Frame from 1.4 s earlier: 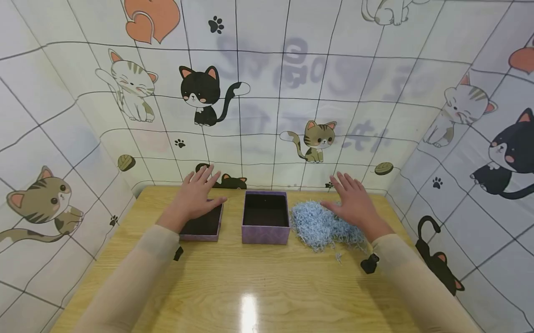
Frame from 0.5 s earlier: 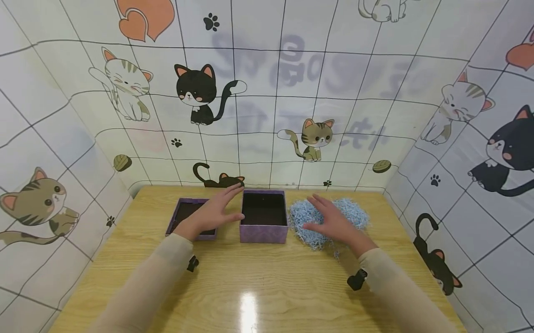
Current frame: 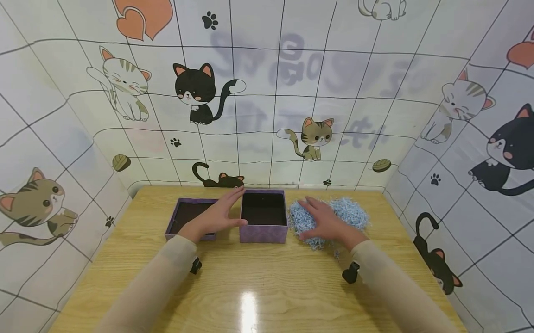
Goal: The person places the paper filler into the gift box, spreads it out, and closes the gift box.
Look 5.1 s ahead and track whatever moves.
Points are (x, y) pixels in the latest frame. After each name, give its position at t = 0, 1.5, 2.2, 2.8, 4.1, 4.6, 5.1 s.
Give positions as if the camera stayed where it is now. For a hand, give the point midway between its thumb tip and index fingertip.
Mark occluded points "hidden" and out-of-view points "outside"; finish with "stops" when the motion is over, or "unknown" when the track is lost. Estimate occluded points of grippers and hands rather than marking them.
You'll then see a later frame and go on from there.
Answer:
clump of light blue shredded paper: (305, 222) (303, 222) (310, 199) (300, 186) (259, 202) (260, 212) (264, 211)
right hand: (303, 219) (299, 220) (308, 197) (297, 185) (256, 200) (256, 207) (276, 198)

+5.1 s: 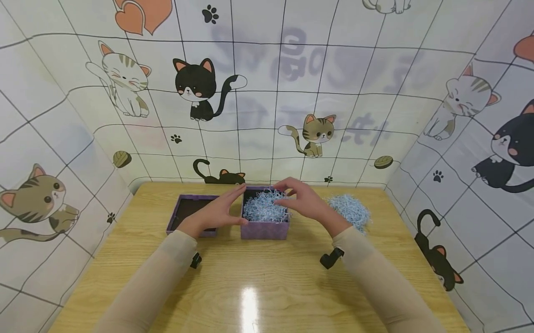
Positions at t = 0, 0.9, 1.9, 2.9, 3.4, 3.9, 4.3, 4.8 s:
right hand: (278, 195) (295, 212) (299, 215) (274, 195) (273, 195) (301, 190) (336, 191) (342, 209)

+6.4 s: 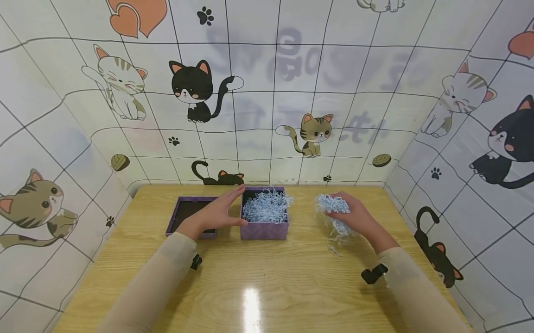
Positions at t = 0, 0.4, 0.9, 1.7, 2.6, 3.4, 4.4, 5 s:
clump of light blue shredded paper: (335, 209) (322, 196) (298, 178) (262, 183) (256, 208) (257, 207) stops
right hand: (330, 205) (318, 194) (295, 178) (262, 185) (255, 211) (254, 207) (278, 214) (278, 223)

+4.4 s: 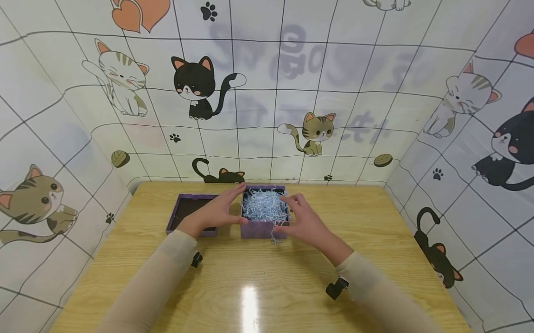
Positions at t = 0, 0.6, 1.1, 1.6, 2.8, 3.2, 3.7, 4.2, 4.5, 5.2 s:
right hand: (279, 213) (279, 221) (282, 221) (279, 207) (264, 207) (272, 206) (274, 224) (274, 221) (275, 202) (267, 200)

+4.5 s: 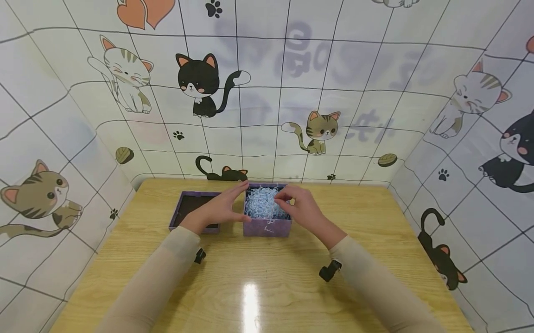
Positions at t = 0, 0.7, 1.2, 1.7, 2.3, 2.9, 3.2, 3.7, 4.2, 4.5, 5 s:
right hand: (278, 201) (269, 199) (274, 196) (268, 223) (270, 212) (271, 206) (276, 195) (261, 198) (257, 205) (263, 198) (255, 199)

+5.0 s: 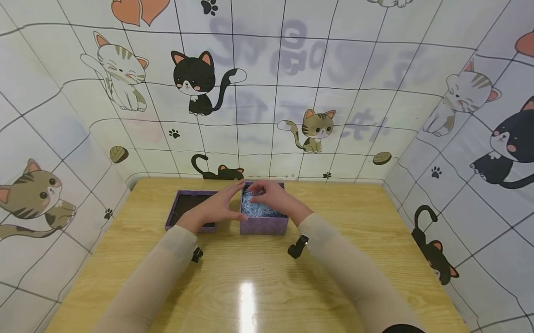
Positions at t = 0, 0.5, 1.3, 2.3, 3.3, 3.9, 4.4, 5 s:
right hand: (252, 197) (253, 202) (277, 183) (275, 180) (252, 201) (253, 203) (249, 212) (255, 202)

